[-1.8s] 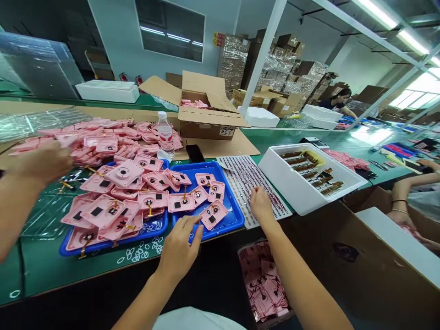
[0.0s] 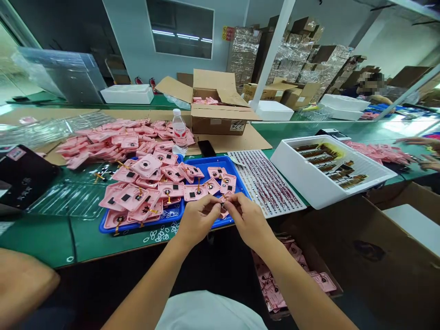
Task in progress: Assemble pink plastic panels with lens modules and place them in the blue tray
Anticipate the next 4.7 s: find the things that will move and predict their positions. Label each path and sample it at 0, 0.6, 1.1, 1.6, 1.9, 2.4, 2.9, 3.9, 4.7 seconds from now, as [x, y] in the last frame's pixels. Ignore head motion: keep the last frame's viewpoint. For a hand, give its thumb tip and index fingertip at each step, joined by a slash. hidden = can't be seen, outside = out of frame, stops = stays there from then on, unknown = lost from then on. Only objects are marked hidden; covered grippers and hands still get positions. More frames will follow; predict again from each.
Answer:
pink panel with lens module: [195, 192] [195, 192] [199, 194] [205, 203] [213, 213] [211, 226] [203, 202] [206, 207] [205, 209]
small dark adhesive piece: [222, 201] [215, 229] [229, 226] [216, 219] [209, 222] hidden hidden hidden hidden
left hand: [221, 206]/[223, 208] [203, 219]/[194, 235] [198, 191]/[198, 192] [204, 201]/[202, 196] [218, 221]/[212, 211] [209, 226]/[210, 218] [200, 202]/[198, 193] [208, 200]/[205, 192] [219, 214]/[219, 216]
right hand: [227, 204]/[227, 207] [216, 226]/[216, 235] [231, 223]/[230, 233] [219, 219]/[219, 224] [213, 223]/[211, 225] [213, 236]/[204, 233] [260, 196]/[259, 194] [251, 190]/[255, 192] [223, 216]/[222, 222]

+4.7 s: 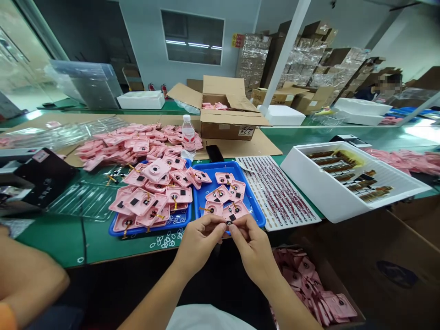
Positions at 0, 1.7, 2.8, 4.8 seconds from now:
pink panel with lens module: [201, 176] [200, 170] [235, 229] [208, 176]
small dark adhesive piece: [228, 223] [240, 214] hidden hidden
left hand: [227, 224]/[227, 226] [199, 160]/[199, 159] [113, 251]/[121, 234] unknown
right hand: [231, 226]/[230, 232] [244, 211]/[242, 217] [224, 232]/[233, 222] [266, 184]/[267, 183]

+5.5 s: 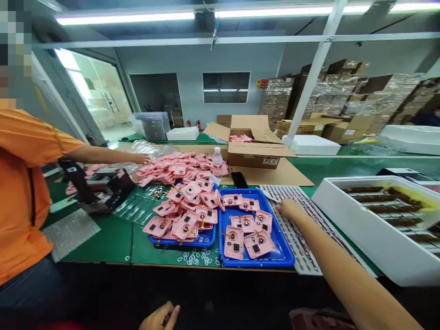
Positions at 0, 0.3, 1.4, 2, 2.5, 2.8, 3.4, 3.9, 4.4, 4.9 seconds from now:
pink panel with lens module: [219, 200] [219, 200] [219, 200] [219, 200] [219, 200] [220, 195] [234, 220] [233, 238] [236, 239] [242, 250]
small dark adhesive piece: hidden [276, 211] [229, 243] [222, 256] [258, 252] [262, 250] hidden hidden hidden hidden
right hand: [273, 201]/[277, 199] [275, 211]/[275, 216] [233, 242]/[229, 243] [224, 257]/[226, 266] [264, 248]/[260, 260] [266, 247]/[263, 258] [238, 231]/[236, 235] [225, 243]/[231, 231] [238, 228]/[234, 222] [246, 238]/[241, 227]

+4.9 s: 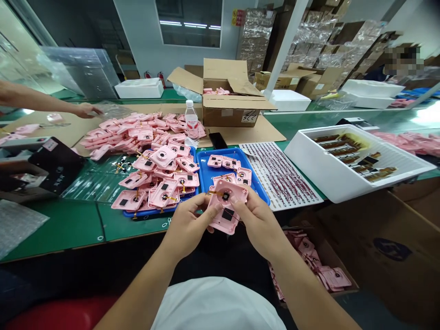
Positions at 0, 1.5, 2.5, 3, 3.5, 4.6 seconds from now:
pink panel with lens module: [226, 206] [210, 176] stops
left hand: [224, 202]/[220, 212] [192, 220]/[189, 219] [205, 219]/[203, 218] [202, 220]/[201, 219] [200, 222]/[200, 221] [203, 219]/[202, 219]
right hand: [230, 194]/[223, 185] [264, 175]/[268, 175] [266, 177]/[270, 174] [263, 174]/[268, 172] unknown

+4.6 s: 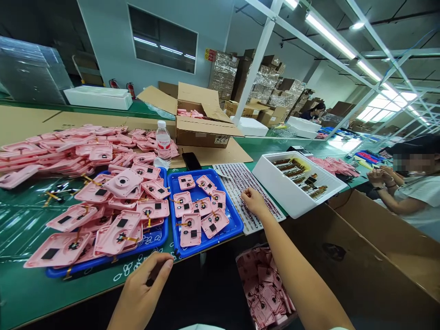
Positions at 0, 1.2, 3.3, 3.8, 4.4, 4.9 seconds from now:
pink panel with lens module and ribbon cable: [124, 182] hidden [111, 203] [56, 269] outside [64, 321]
small dark adhesive piece: [241, 195] hidden hidden [160, 279] [126, 306] [91, 291]
left hand: [173, 263]/[171, 261] [227, 243]/[225, 229] [114, 219]/[77, 162] [65, 297]/outside outside/[18, 307] outside/[85, 301]
right hand: [239, 191]/[241, 191] [231, 250]/[231, 246] unknown

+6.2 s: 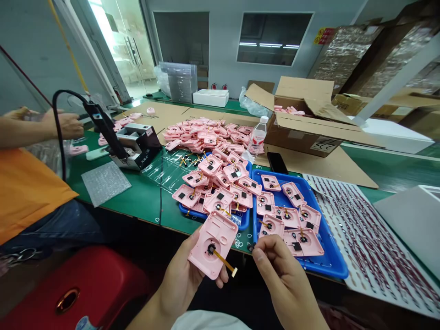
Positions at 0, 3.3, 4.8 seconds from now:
pink panel with lens module: [265, 204] [272, 191] hidden
right hand: [256, 248]/[254, 258] [265, 194]/[284, 190] [240, 176]/[246, 171]

